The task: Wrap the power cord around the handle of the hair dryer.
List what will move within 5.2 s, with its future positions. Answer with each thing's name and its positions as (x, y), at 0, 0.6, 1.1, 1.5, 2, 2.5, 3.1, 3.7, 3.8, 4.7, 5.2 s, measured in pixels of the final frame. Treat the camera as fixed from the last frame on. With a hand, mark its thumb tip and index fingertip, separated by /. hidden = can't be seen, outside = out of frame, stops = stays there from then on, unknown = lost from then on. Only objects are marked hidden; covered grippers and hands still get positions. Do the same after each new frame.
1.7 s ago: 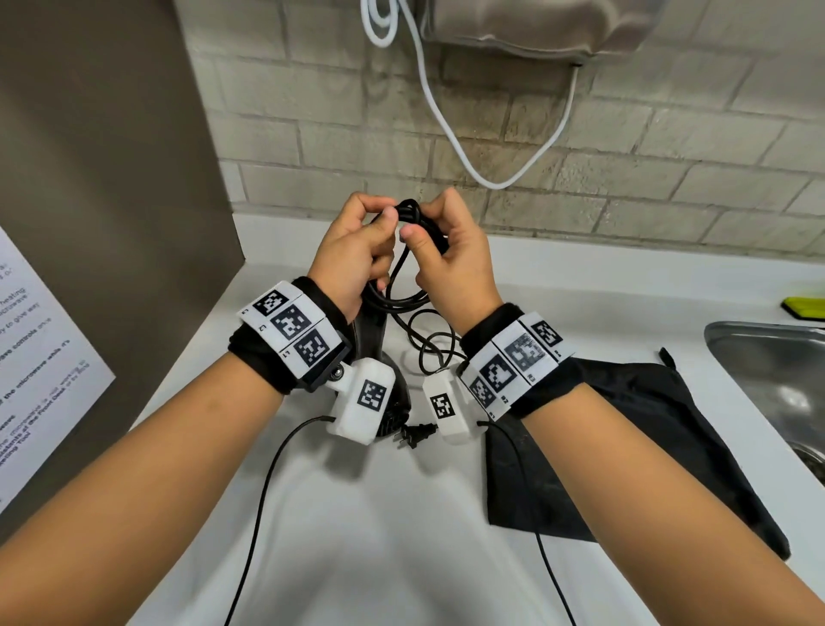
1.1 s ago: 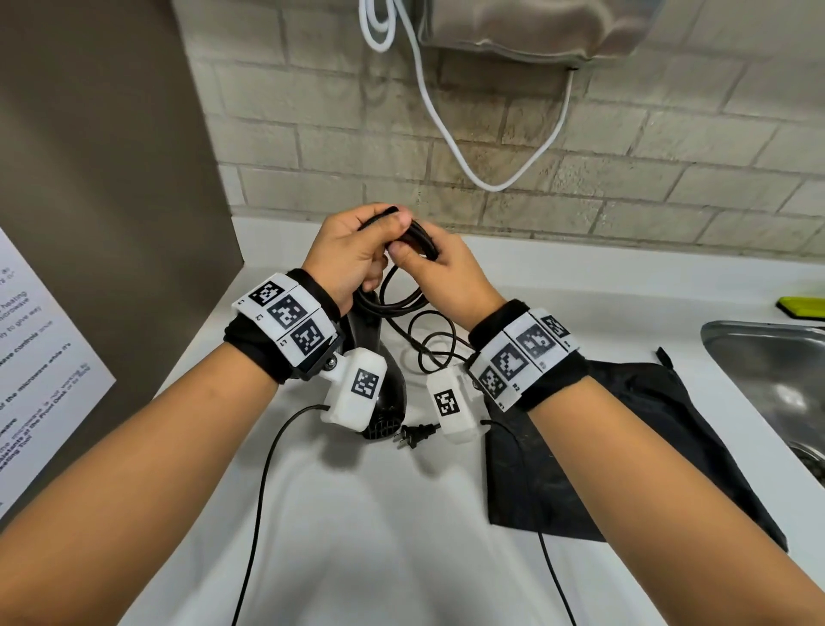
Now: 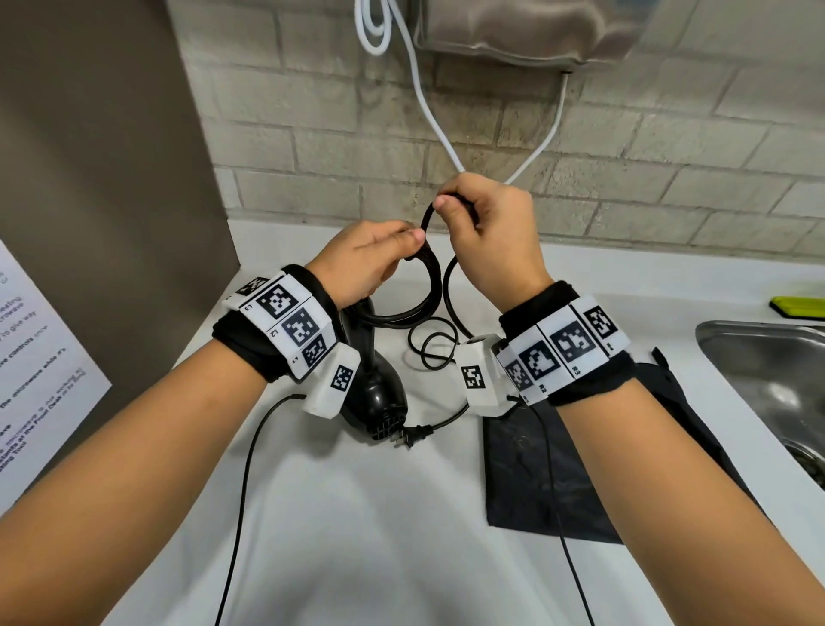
left hand: (420, 229)/(418, 257) (416, 224)/(419, 237) (399, 202)/(413, 225) (404, 209)/(399, 235) (397, 213)/(393, 231) (399, 213)/(394, 233) (382, 210)/(380, 233) (394, 210)/(393, 233) (401, 217)/(397, 240) (399, 217)/(398, 243) (418, 230)/(412, 253)
right hand: (440, 193)/(434, 208) (442, 212)/(435, 222) (405, 262)/(415, 288) (389, 270)/(398, 281) (447, 289)/(449, 278) (436, 435)/(414, 420) (453, 369)/(440, 362) (411, 292)/(416, 295) (416, 272)/(440, 269) (440, 275)/(424, 256) (449, 220)/(433, 210)

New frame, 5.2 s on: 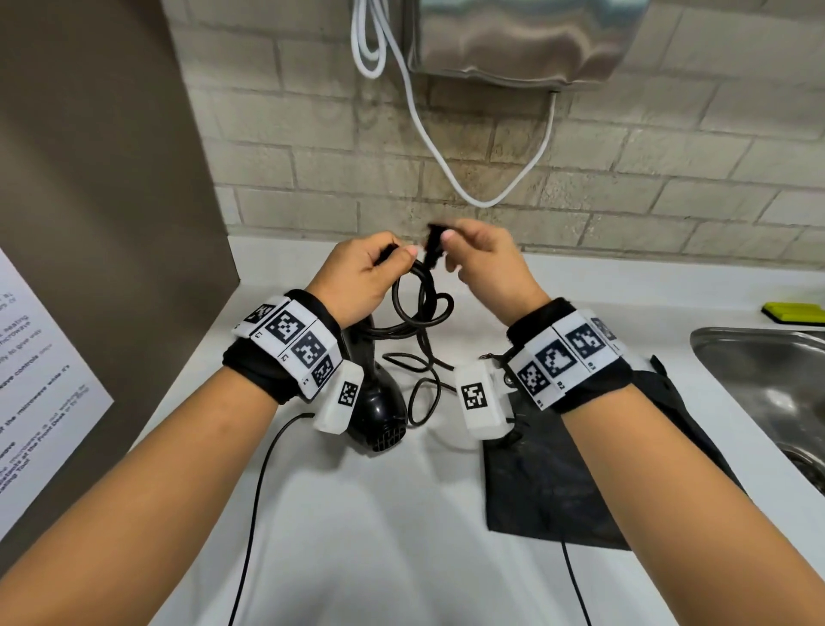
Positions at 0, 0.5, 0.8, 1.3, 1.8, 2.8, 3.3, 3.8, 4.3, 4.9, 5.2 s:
black hair dryer with power cord: (363, 355) (352, 353) (345, 359) (354, 359) (342, 368) (354, 369) (346, 369) (347, 367) stops
left hand: (415, 244)/(409, 266) (386, 233)/(379, 256) (361, 229)/(359, 254) (388, 236)/(383, 261) (359, 240)/(354, 265) (384, 241)/(377, 266) (375, 244)/(366, 269) (380, 247)/(374, 269) (386, 257)/(383, 264) (392, 263)/(400, 277) (384, 252)/(391, 269)
right hand: (445, 234)/(429, 225) (550, 266)/(556, 244) (576, 298)/(584, 279) (413, 317)/(365, 304) (493, 257)/(475, 259) (409, 312)/(393, 284) (394, 194)/(389, 188) (398, 292)/(369, 271) (409, 230)/(395, 228) (448, 254)/(447, 258) (435, 275)/(428, 230)

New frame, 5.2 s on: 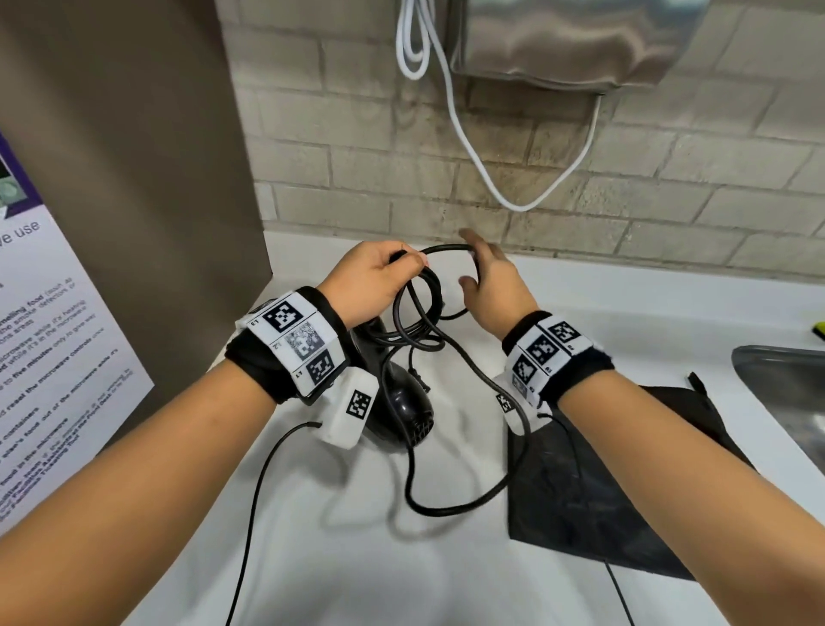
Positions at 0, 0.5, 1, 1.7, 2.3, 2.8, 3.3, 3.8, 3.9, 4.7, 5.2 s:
left hand: (419, 253)/(424, 271) (389, 250)/(411, 261) (386, 252)/(391, 277) (389, 262)/(373, 284) (394, 248)/(386, 273) (406, 266)/(396, 288) (404, 265)/(396, 290) (399, 255)/(393, 280) (398, 255)/(392, 279) (414, 262)/(404, 281) (412, 248)/(418, 272)
right hand: (466, 278)/(461, 233) (484, 211)/(471, 221) (433, 311)/(385, 287) (477, 230)/(469, 234) (403, 324)/(381, 312) (489, 232)/(483, 244) (516, 260)/(513, 271) (418, 309)/(396, 293) (413, 314)/(395, 314) (436, 255)/(425, 262) (408, 285)/(414, 294)

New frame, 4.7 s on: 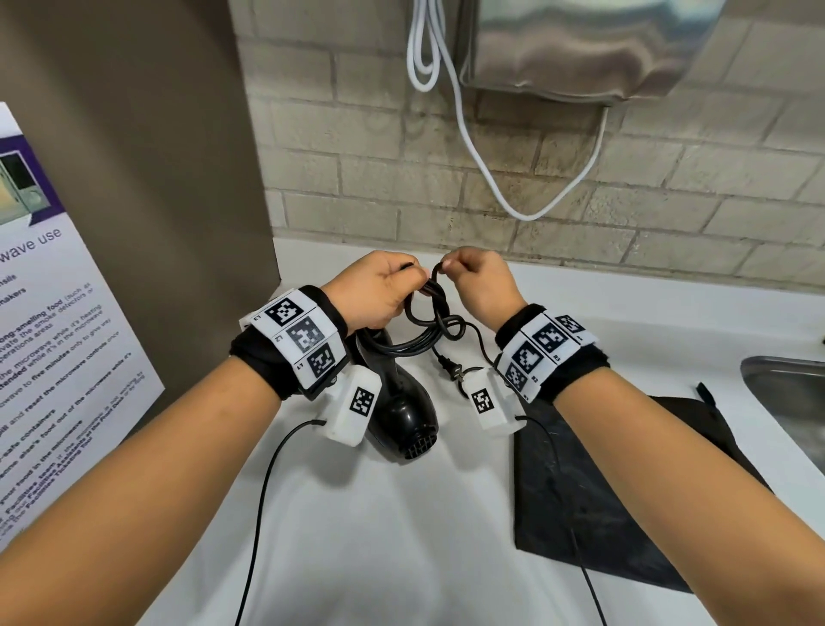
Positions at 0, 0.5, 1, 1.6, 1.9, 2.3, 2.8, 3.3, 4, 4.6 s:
left hand: (423, 271)/(413, 289) (422, 257)/(427, 281) (424, 258)/(427, 282) (396, 250)/(414, 267) (414, 250)/(420, 271) (402, 250)/(416, 270) (372, 238)/(387, 255) (366, 235)/(381, 253) (393, 245)/(405, 261) (414, 250)/(424, 267)
right hand: (444, 263)/(434, 270) (417, 293)/(422, 302) (428, 272)/(441, 285) (400, 287)/(404, 288) (418, 282)/(417, 291) (441, 273)/(433, 269) (434, 320)/(439, 285) (418, 321)/(413, 291) (428, 313)/(439, 280) (435, 313)/(433, 287)

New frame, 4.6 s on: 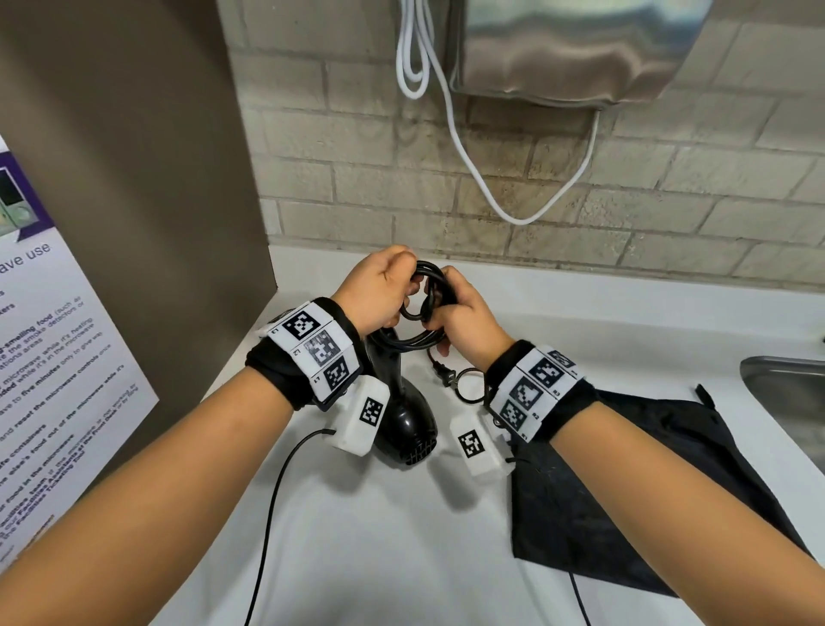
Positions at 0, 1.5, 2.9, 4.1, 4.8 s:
left hand: (405, 258)/(415, 275) (392, 277)/(398, 287) (398, 264)/(396, 275) (394, 259)/(401, 260) (418, 261)/(412, 272)
right hand: (427, 320)/(425, 295) (439, 330)/(437, 303) (386, 291)/(417, 313) (405, 281)/(421, 297) (409, 278)/(428, 288)

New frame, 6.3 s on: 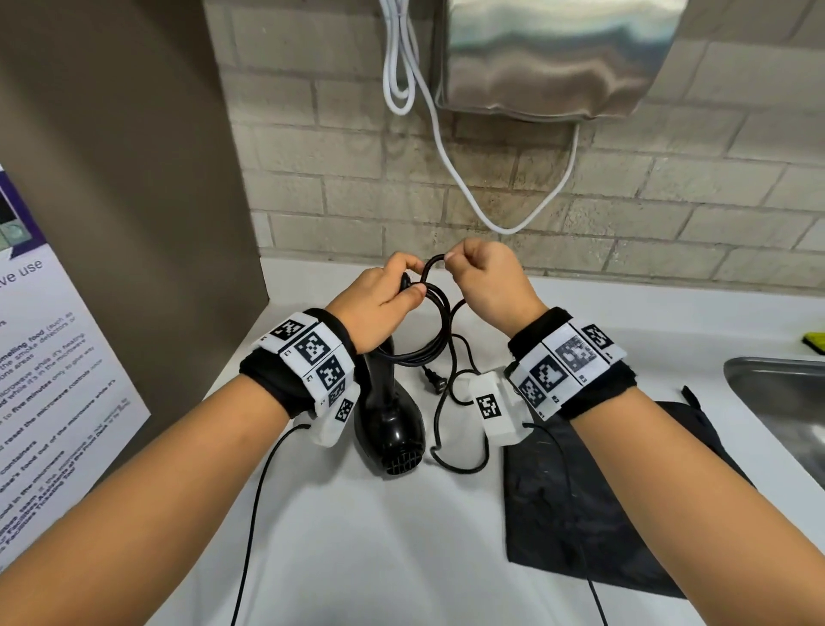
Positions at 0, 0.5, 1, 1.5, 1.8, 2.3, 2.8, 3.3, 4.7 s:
left hand: (421, 281)/(426, 270) (438, 289)/(424, 281) (425, 283)/(424, 280) (415, 263)/(414, 273) (421, 262)/(423, 278) (410, 265)/(417, 278) (405, 267)/(403, 279) (406, 267)/(408, 275) (431, 269)/(431, 279)
right hand: (446, 249)/(448, 268) (439, 244)/(441, 267) (447, 258)/(445, 273) (415, 316)/(426, 323) (406, 324)/(412, 324) (407, 330)/(412, 332) (482, 356)/(472, 357) (431, 383)/(429, 381) (434, 304)/(434, 267)

